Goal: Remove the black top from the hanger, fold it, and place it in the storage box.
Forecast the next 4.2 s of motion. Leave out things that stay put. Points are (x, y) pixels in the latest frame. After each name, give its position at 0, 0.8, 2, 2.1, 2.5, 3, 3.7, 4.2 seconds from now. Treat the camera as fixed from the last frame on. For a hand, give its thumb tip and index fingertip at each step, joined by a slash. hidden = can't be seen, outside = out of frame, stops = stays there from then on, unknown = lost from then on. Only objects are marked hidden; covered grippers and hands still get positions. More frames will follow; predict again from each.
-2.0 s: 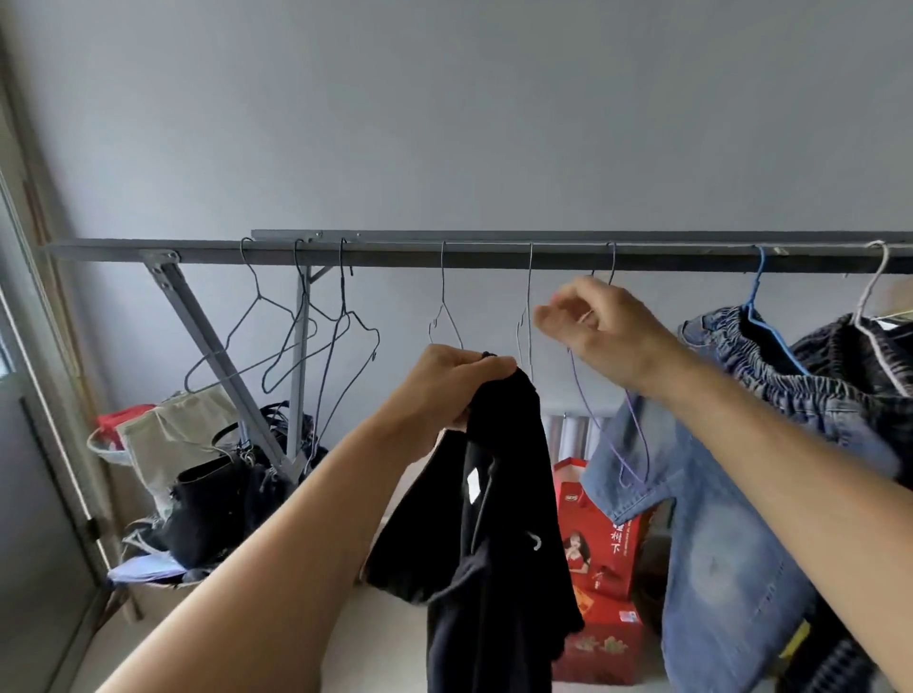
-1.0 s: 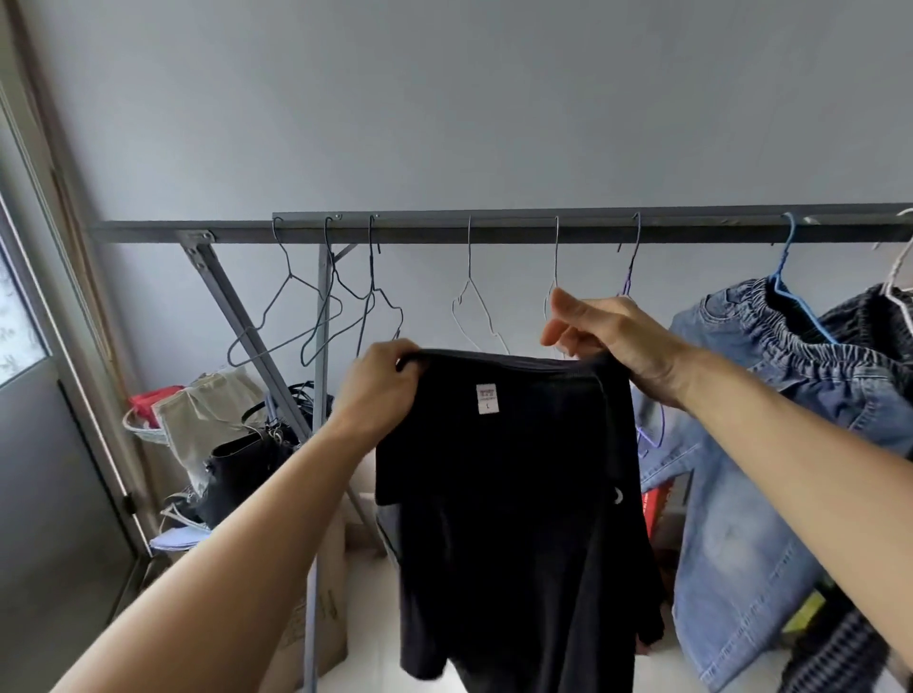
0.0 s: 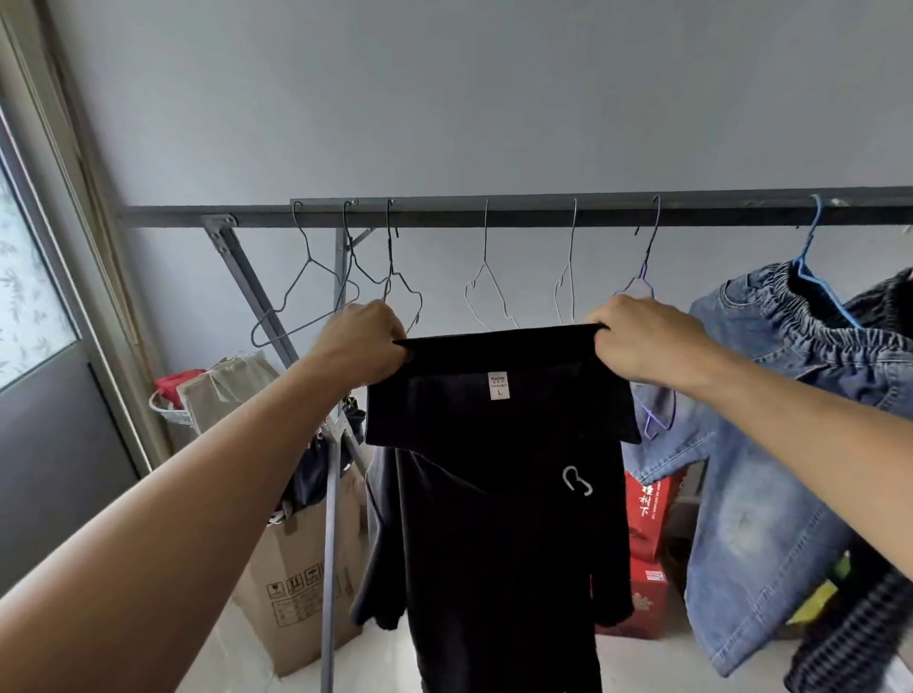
black top: (499, 514) (495, 452) (498, 492) (492, 482) (489, 469) (473, 481) (457, 449) (507, 442)
left hand: (405, 346)/(404, 350) (420, 302)/(411, 311) (471, 272)/(494, 310) (470, 306)/(472, 281) (510, 327)/(489, 325) (505, 309)/(472, 311) (483, 288)/(453, 289) (460, 229)/(456, 247)
right hand: (622, 340)/(615, 348) (571, 300)/(577, 316) (481, 318)/(481, 305) (491, 318)/(481, 305) (508, 321)/(503, 308) (515, 440)/(513, 420) (497, 432)/(498, 428) (600, 328)/(598, 331)

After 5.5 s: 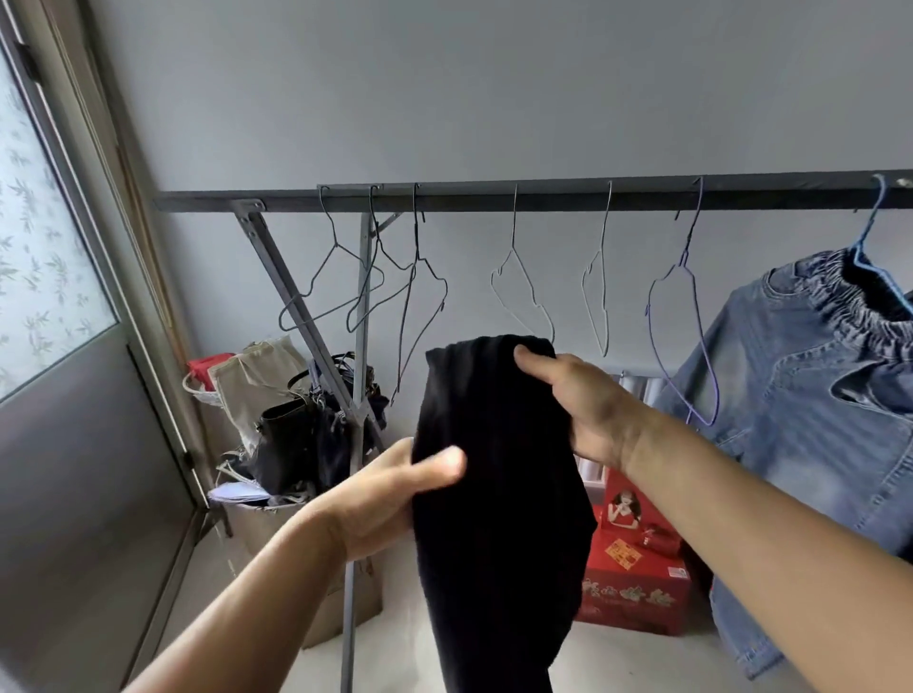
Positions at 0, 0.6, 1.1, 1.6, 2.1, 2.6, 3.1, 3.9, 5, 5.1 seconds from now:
black top: (502, 507) (465, 493) (475, 484) (485, 422) (508, 494) (525, 451) (509, 441) (469, 469) (456, 536) (439, 525)
left hand: (483, 456)/(506, 457) (407, 356)/(429, 380) (437, 350)/(443, 362) (438, 318)/(440, 321) (483, 403)/(476, 346) (432, 388)/(427, 396) (425, 412)/(513, 446) (452, 420)/(454, 411) (400, 529)/(423, 497) (379, 527)/(407, 494)
right hand: (508, 347)/(483, 371) (521, 384)/(501, 382) (557, 336)/(547, 344) (579, 298)/(550, 304) (548, 392)/(518, 402) (573, 356)/(545, 363) (557, 406)/(509, 418) (565, 432)/(592, 386) (534, 430)/(508, 473) (513, 496)/(477, 527)

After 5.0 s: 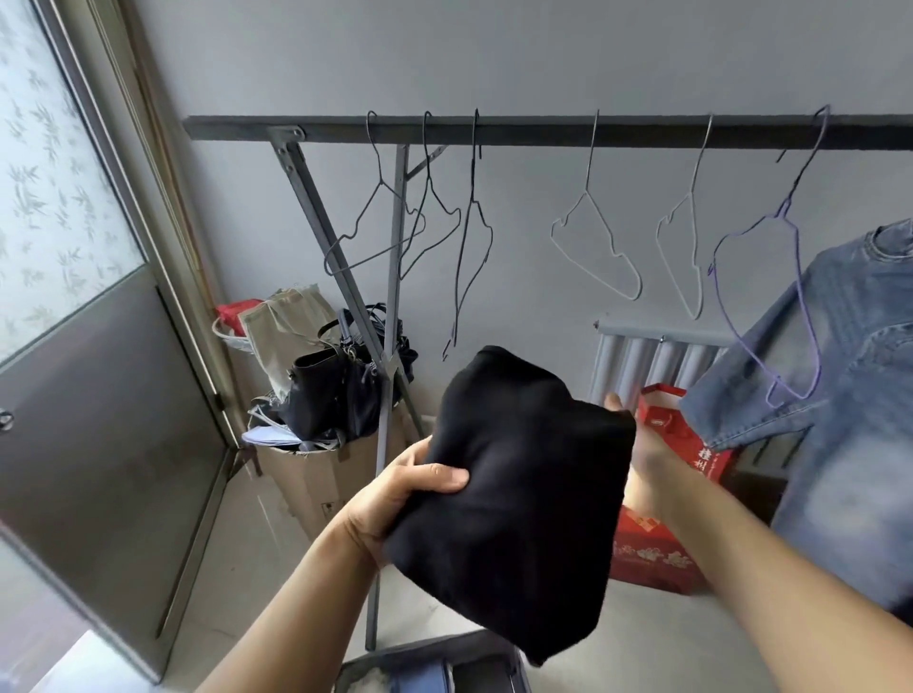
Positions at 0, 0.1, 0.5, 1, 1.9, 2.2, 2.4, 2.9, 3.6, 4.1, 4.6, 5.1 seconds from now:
black top: (516, 500) (484, 481) (317, 441) (251, 452) (357, 610) (381, 652) (401, 685) (395, 665) (369, 675) (391, 686) stops
left hand: (469, 492)/(489, 460) (445, 488)/(471, 455) (360, 507)/(383, 485) (328, 568)/(320, 518) (372, 661)/(364, 654) outside outside outside outside outside (398, 606)/(399, 597) (415, 509)/(423, 501)
right hand: (597, 393)/(565, 437) (568, 460)/(526, 488) (431, 539)/(403, 562) (359, 530)/(368, 523) (405, 634)/(405, 659) (432, 683)/(426, 669) outside outside/(431, 688) outside/(401, 692) (408, 687)/outside (431, 598)/(427, 607) (451, 503)/(443, 513)

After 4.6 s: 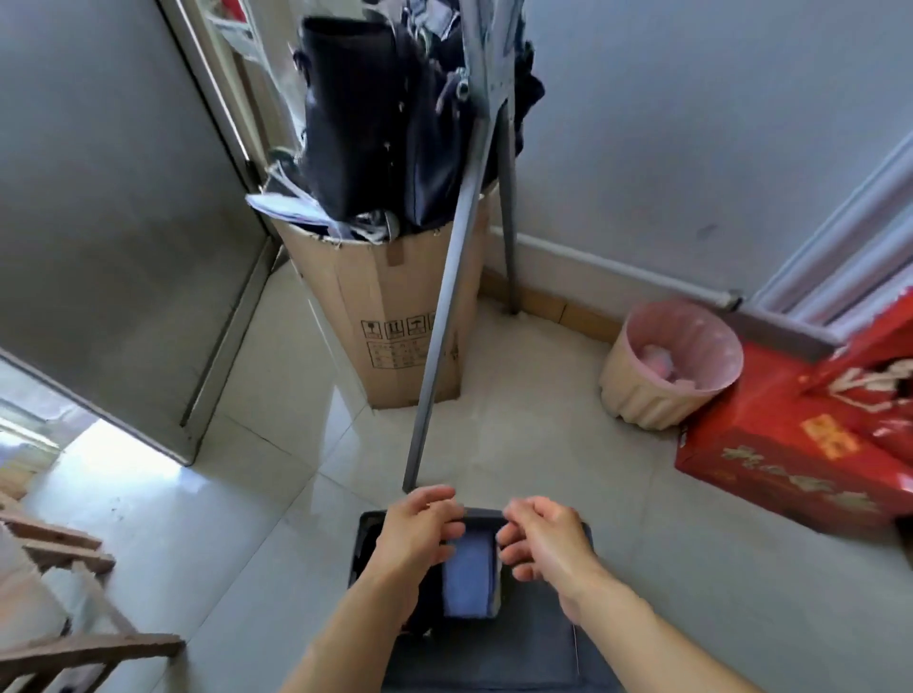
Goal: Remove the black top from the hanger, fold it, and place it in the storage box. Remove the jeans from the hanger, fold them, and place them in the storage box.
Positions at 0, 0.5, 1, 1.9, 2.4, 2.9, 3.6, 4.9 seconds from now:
left hand: (454, 513)/(457, 497) (566, 390)/(591, 368) unknown
right hand: (512, 512)/(504, 524) (688, 394)/(654, 419) unknown

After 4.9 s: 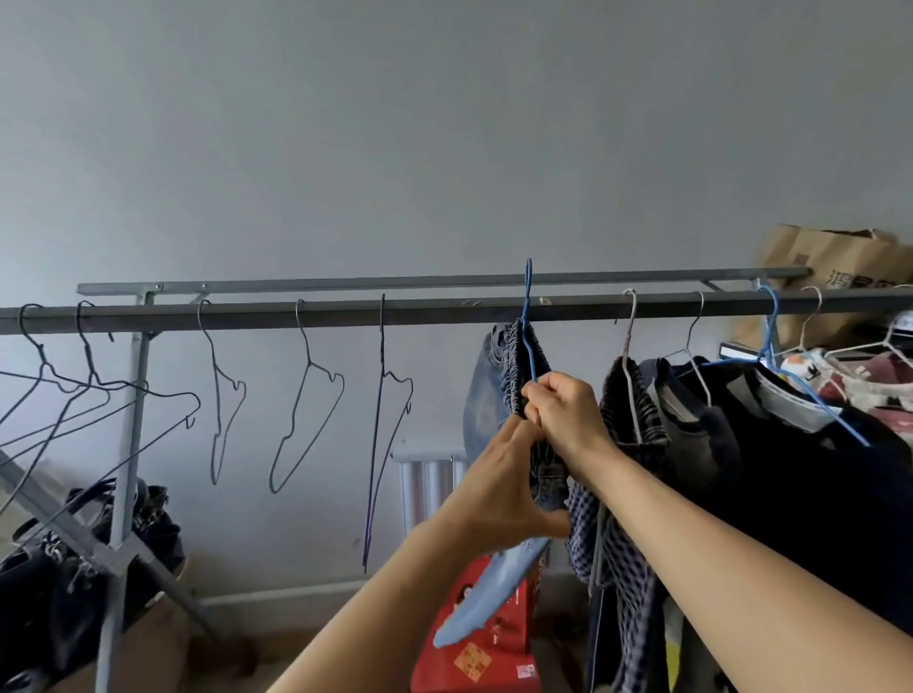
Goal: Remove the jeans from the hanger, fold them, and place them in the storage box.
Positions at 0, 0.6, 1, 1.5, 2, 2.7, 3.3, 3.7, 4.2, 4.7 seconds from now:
blue jeans: (506, 457) (491, 510) (480, 667) outside outside (408, 670) outside outside (326, 627) (305, 682)
blue wire hanger: (529, 350) (515, 383) (500, 475) (531, 480) (510, 381) (485, 405) (462, 424) stops
left hand: (574, 513)/(557, 447) (484, 602)/(521, 565) (483, 630)/(459, 594) (502, 666)/(466, 660) (443, 591)/(440, 615) (385, 599)/(372, 621) (362, 544)/(363, 567) (299, 500)/(301, 520) (89, 606)/(117, 504) (91, 591)/(81, 579)
right hand: (530, 392)/(529, 404) (510, 411)/(502, 426) (483, 462)/(463, 470) (514, 470)/(494, 459) (518, 346)/(507, 346) (504, 399)/(483, 388) (458, 392)/(467, 390) (238, 574)/(274, 516) (251, 457)/(242, 449) (285, 487)/(242, 441)

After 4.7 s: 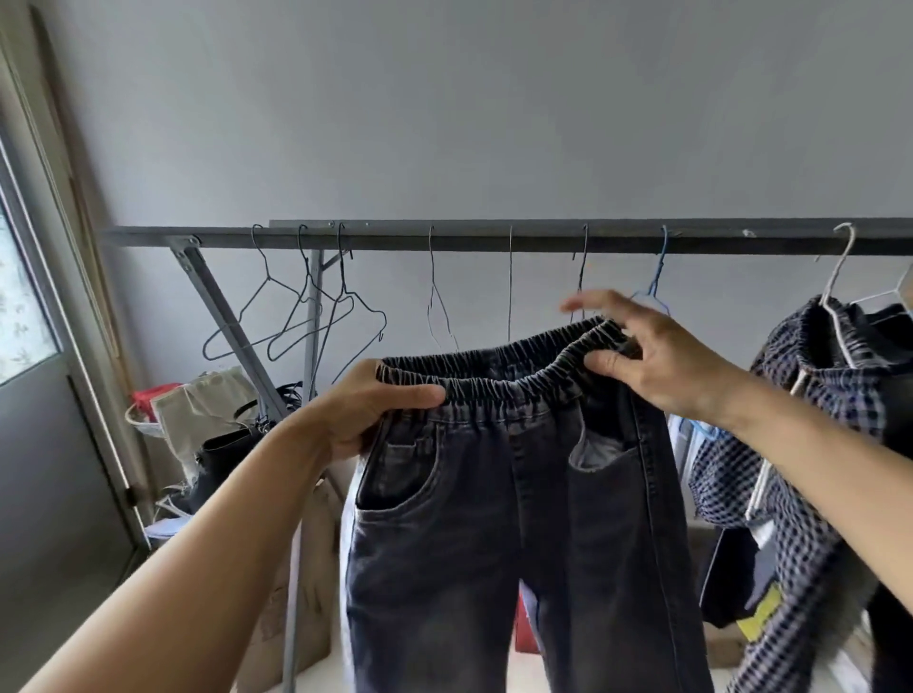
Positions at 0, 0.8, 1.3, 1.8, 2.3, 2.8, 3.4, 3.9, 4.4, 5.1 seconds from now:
blue jeans: (521, 529) (502, 527) (533, 554) (411, 547) (401, 534) (353, 539) (397, 570) (342, 599) (357, 609) (371, 533)
left hand: (450, 413)/(434, 407) (460, 428)/(435, 379) (460, 412)/(458, 414) (399, 354)/(401, 371) (386, 480)/(380, 439) (360, 397)/(360, 401) (191, 507)/(317, 563) (275, 468)/(296, 472) (286, 493)/(292, 450) (292, 465)/(279, 385)
right hand: (579, 358)/(557, 318) (505, 376)/(533, 374) (519, 411)/(518, 389) (441, 401)/(451, 381) (414, 366)/(412, 351) (408, 512)/(401, 483) (413, 388)/(399, 389) (430, 450)/(404, 444) (421, 459)/(413, 431) (450, 425)/(442, 379)

